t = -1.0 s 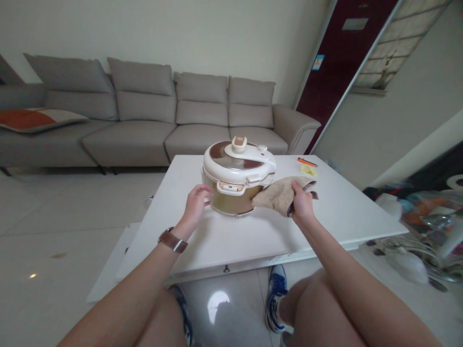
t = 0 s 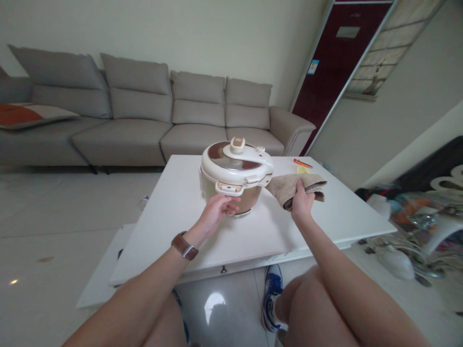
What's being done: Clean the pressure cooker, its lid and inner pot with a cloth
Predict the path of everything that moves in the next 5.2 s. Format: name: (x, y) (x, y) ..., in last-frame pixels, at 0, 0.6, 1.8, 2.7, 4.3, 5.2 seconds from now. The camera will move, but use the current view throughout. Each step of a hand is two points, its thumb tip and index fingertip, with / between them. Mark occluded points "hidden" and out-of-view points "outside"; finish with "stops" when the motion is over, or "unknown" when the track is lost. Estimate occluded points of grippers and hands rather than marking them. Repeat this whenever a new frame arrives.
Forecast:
white and bronze pressure cooker with lid: (236, 175) (235, 176) hidden (222, 177) stops
beige patterned cloth: (294, 188) (293, 189) (290, 191) (294, 191) (142, 171) (179, 194)
right hand: (300, 180)/(298, 182) (298, 181)/(297, 184) (296, 182)/(296, 183) (310, 181)/(301, 178) (261, 187)/(259, 190) (258, 176)/(259, 179)

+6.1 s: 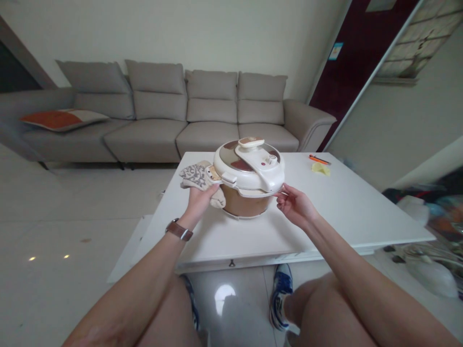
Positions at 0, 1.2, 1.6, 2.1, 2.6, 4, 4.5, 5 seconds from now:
beige patterned cloth: (202, 181) (205, 176) (194, 172) (209, 163) (210, 188) (223, 162) (232, 175) (222, 172)
left hand: (220, 184)/(210, 171) (215, 174)/(214, 172) (196, 168)/(197, 165) (214, 174)/(210, 164) (217, 192)/(216, 187) (225, 175)/(230, 169) (231, 196)/(231, 201) (215, 188)/(215, 182)
right hand: (281, 186)/(281, 189) (263, 190)/(260, 198) (252, 201)/(253, 206) (243, 224)/(247, 229) (249, 215)/(253, 222) (266, 201)/(267, 209) stops

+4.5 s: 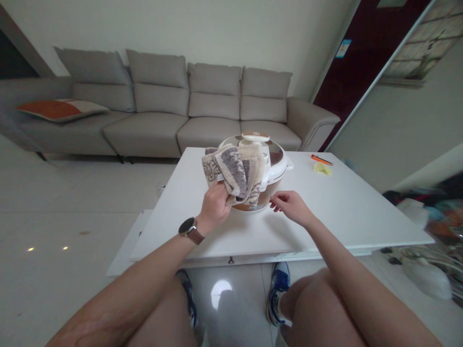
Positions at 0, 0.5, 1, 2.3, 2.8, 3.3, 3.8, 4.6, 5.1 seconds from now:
beige patterned cloth: (234, 172) (224, 169) hidden (215, 190) stops
left hand: (233, 194)/(233, 198) (217, 184)/(217, 179) unknown
right hand: (269, 198)/(271, 206) (270, 201)/(271, 208) (268, 202)/(269, 209) (264, 202)/(265, 209) (264, 203)/(266, 210) (263, 204)/(265, 211) stops

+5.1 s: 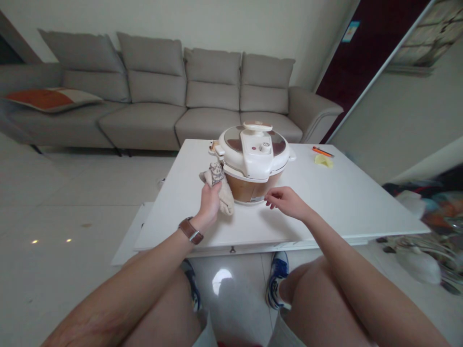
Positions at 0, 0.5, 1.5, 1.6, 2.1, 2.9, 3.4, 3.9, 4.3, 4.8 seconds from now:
beige patterned cloth: (218, 184) (224, 189) (236, 198) (239, 198) (235, 203) (225, 148) (230, 142) (231, 145) (245, 165) (260, 168)
right hand: (266, 198)/(266, 204) (266, 198)/(267, 205) (270, 195)/(269, 200) (271, 195)/(270, 200) (271, 195)/(271, 200) (270, 194)/(271, 200) (269, 191)/(268, 198) (281, 187)/(281, 194) (256, 205)/(251, 210) (286, 195)/(257, 179)

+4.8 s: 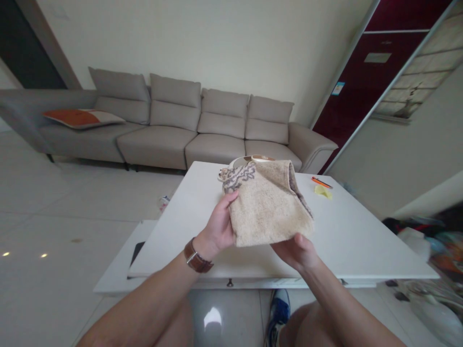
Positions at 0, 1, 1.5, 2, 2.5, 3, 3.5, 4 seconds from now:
beige patterned cloth: (268, 201) (282, 181) (275, 175) (269, 184) (295, 182) (299, 185) (295, 190) (289, 191)
left hand: (241, 189)/(262, 196) (260, 232)/(262, 233) (249, 241)/(252, 243) (251, 250)/(253, 252) (248, 254)/(251, 254) stops
right hand: (292, 230)/(264, 210) (279, 198)/(278, 189) (277, 187)/(275, 182) (268, 211)/(260, 200) (291, 194)/(291, 185) (293, 194)/(293, 187) (292, 201)/(292, 192) (283, 208)/(281, 200)

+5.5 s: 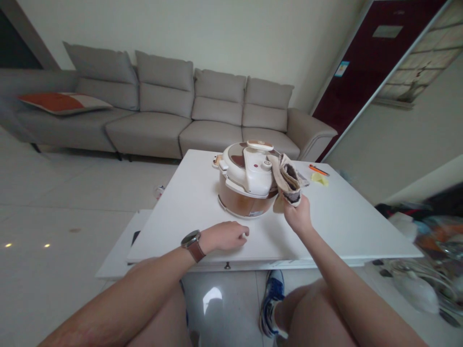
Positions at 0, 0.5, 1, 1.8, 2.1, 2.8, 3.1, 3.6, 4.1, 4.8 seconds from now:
beige patterned cloth: (287, 180) (290, 183) (291, 183) (283, 202) (288, 196) (274, 210) (278, 210) (288, 202) (270, 216) (247, 226)
left hand: (246, 240)/(247, 240) (246, 241)/(248, 241) (248, 241)/(248, 242) (248, 242)/(249, 242) (247, 241)/(247, 241) (247, 241)/(244, 244) (245, 242)/(242, 247) (240, 242)/(240, 245) (223, 221)/(224, 222) (215, 211)/(216, 212)
right hand: (283, 194)/(281, 193) (287, 191)/(284, 189) (287, 190)/(285, 186) (285, 193)/(284, 194) (292, 190)/(290, 185) (273, 208)/(270, 202) (287, 199)/(283, 194) (297, 190)/(293, 191) (280, 206)/(277, 205) (261, 211)/(257, 209)

